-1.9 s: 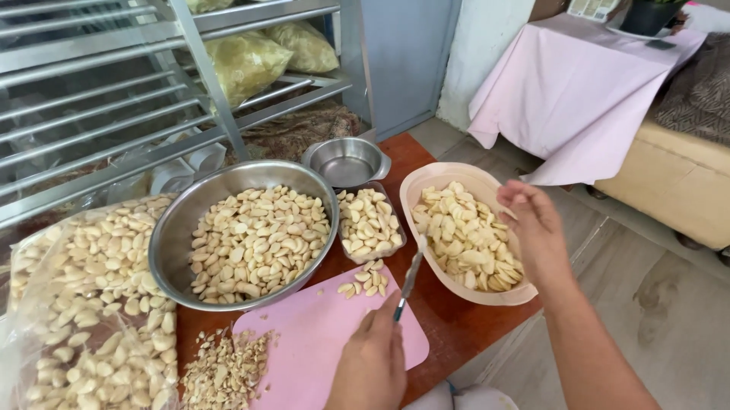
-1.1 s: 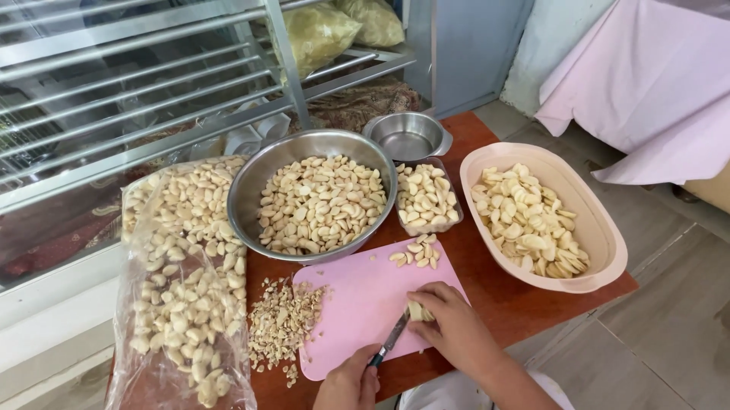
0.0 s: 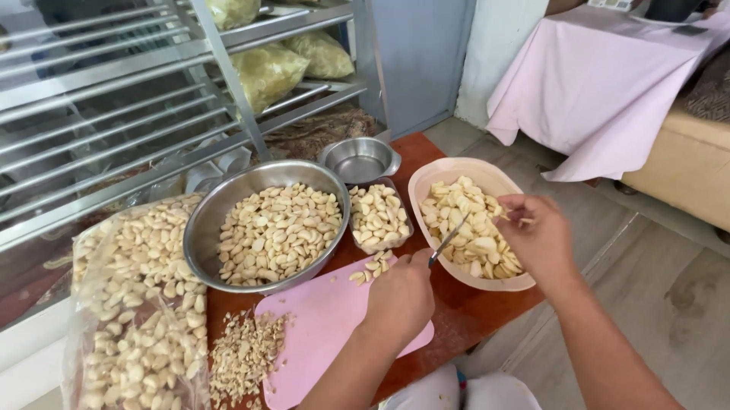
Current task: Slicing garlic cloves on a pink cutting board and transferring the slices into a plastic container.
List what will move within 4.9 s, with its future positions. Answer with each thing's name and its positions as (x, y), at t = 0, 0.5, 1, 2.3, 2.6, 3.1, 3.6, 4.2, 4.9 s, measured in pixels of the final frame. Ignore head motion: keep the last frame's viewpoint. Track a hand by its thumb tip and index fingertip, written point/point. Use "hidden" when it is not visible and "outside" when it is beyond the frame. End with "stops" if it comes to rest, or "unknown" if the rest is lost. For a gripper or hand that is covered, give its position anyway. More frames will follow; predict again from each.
small knife with dark handle: (446, 241) (461, 236) (461, 244) (362, 209) (360, 211) (350, 248) stops
small bunch of garlic slices: (503, 214) (491, 218) (493, 226) hidden hidden hidden hidden hidden hidden
small pile of peeled garlic cloves: (373, 268) (373, 268) (373, 268) (373, 268) (373, 268) (373, 268) (373, 268) (388, 282) (378, 301)
left hand: (414, 282)/(428, 251) (422, 290)/(437, 252) (416, 310)/(438, 258) (342, 230)/(343, 215) (341, 233)/(338, 214) (321, 264)/(324, 241) (361, 285)/(368, 259) (376, 290)/(381, 270) (342, 325)/(353, 290)
right hand: (494, 224)/(496, 204) (486, 223)/(496, 211) (468, 237)/(492, 211) (391, 350)/(383, 341) (403, 359)/(383, 355) (437, 293)/(423, 278) (431, 263)/(408, 250) (395, 284)/(381, 266) (396, 308)/(373, 280)

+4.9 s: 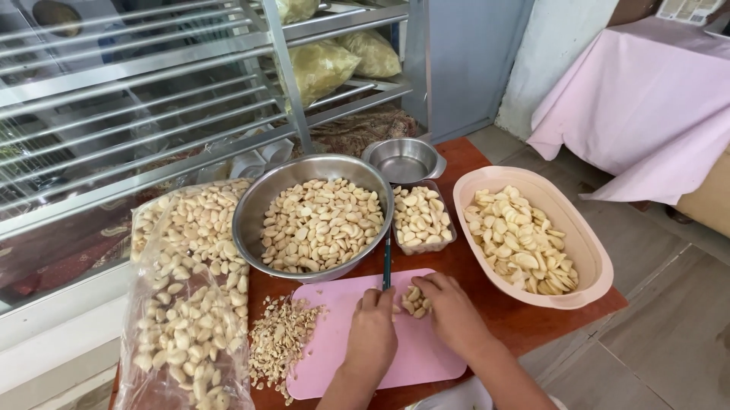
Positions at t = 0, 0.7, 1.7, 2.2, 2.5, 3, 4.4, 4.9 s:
left hand: (378, 321)/(392, 288) (420, 332)/(411, 300) (519, 236)/(530, 239) (508, 232)/(522, 233) (490, 221)/(498, 219) (486, 217)/(493, 209) (496, 217)/(499, 208) (488, 218)/(497, 205)
right hand: (434, 310)/(414, 280) (544, 347)/(526, 329) (701, 363)/(683, 336) (591, 264)/(578, 248) (538, 252)/(536, 229) (522, 228)/(517, 215) (515, 231)/(509, 219) (523, 226)/(517, 213)

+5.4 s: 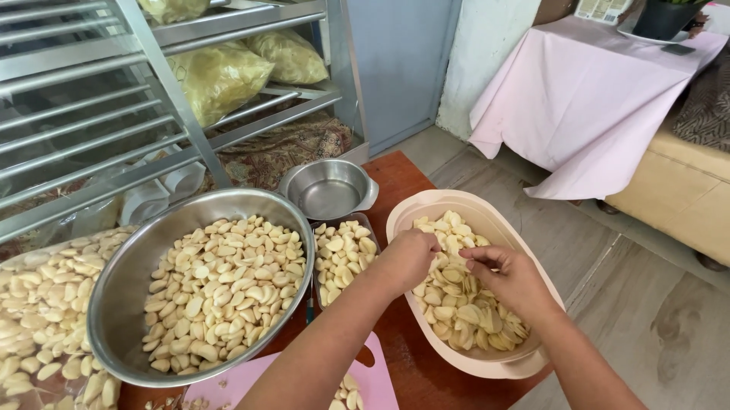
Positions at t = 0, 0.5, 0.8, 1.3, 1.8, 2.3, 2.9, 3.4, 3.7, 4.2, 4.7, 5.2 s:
left hand: (431, 256)/(437, 254) (426, 253)/(441, 240) (427, 251)/(437, 234) (426, 244)/(434, 226) (435, 236)/(443, 221) (447, 239)/(453, 239) (425, 248)/(430, 247) (429, 256)/(435, 262) (415, 265)/(425, 266) (437, 256)/(451, 253) (437, 263)/(447, 259) (437, 260)/(446, 262)
right hand: (467, 265)/(459, 252) (472, 265)/(467, 248) (453, 281)/(447, 267) (472, 261)/(466, 248) (482, 248)/(481, 239) (494, 246)/(488, 234) (491, 270)/(480, 259) (498, 292)/(491, 266) (490, 328)/(480, 294) (498, 294)/(485, 270) (484, 284)/(475, 253) (475, 275)/(471, 253)

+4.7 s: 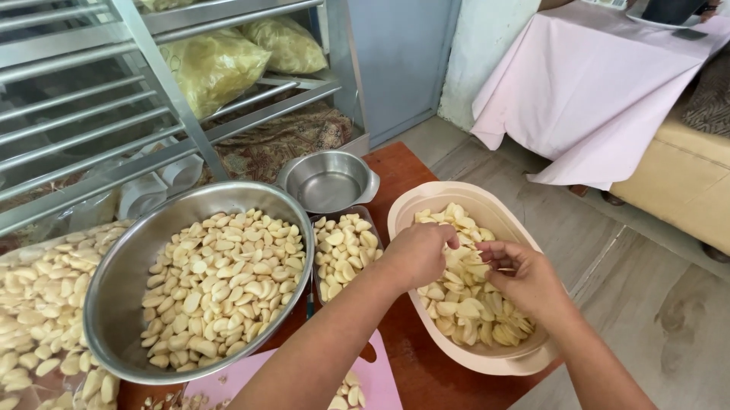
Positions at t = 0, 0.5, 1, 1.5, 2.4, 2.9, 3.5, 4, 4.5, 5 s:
few stuck-together garlic slices: hidden (450, 263) (466, 263) (477, 260) (478, 258) (472, 255) hidden hidden hidden hidden
left hand: (438, 257)/(449, 252) (439, 254)/(448, 255) (445, 260)/(458, 253) (453, 264)/(462, 253) (467, 261)/(472, 258) (456, 259)/(463, 248) (342, 195)/(340, 195) (332, 195)/(328, 188) (314, 174)/(317, 180) (316, 195)/(319, 204)
right hand: (487, 277)/(477, 246) (478, 269)/(473, 247) (482, 273)/(473, 245) (486, 266)/(486, 238) (483, 265)/(484, 236) (482, 266)/(480, 241) (486, 270)/(478, 261) (411, 212)/(407, 206) (342, 204)/(342, 202) (354, 206)/(357, 199)

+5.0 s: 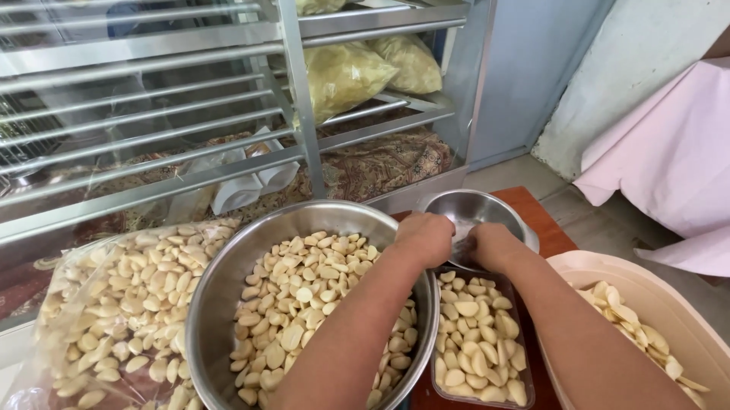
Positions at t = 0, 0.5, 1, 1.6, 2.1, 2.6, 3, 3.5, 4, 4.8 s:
left hand: (440, 240)/(440, 251) (438, 242)/(440, 250) (438, 239)/(441, 249) (442, 241)/(444, 251) (477, 204)/(475, 203) (460, 243)/(460, 233) (502, 199)/(502, 196) (492, 167)/(492, 163) (472, 234)/(472, 209) outside
right hand: (466, 255)/(468, 247) (472, 247)/(466, 229) (472, 240)/(472, 247) (473, 252)/(460, 249) (479, 234)/(479, 223) (499, 243)/(491, 223) (514, 224)/(512, 205) (523, 208)/(533, 210) (529, 256)/(521, 221) outside

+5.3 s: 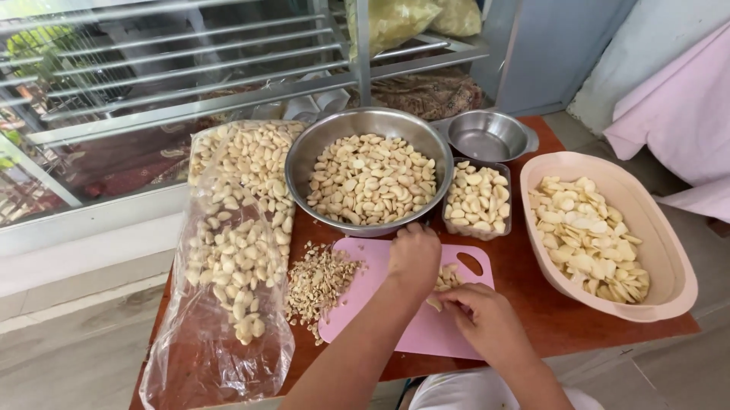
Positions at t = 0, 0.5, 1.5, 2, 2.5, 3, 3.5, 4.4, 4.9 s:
small knife with dark handle: (404, 255) (379, 289) (377, 306) (370, 318) (377, 338) (379, 343) (387, 346) (391, 343) hidden
single peeled garlic clove: (435, 302) (430, 306) (421, 315) (421, 315) (419, 319) (413, 316) (414, 316) (411, 315) (435, 301)
left hand: (422, 252)/(420, 236) (359, 330)/(371, 315) (332, 346)/(350, 323) (343, 366)/(348, 335) (352, 384)/(359, 349) (350, 391)/(360, 354) (352, 396)/(365, 356) (348, 409)/(370, 361) unknown
right hand: (451, 306)/(436, 297) (426, 309)/(411, 303) (414, 279)/(403, 261) (573, 259)/(566, 232) (423, 322)/(417, 317) (415, 320)/(419, 317) (417, 321)/(417, 316) (415, 320)/(414, 317) (439, 309)/(432, 297)

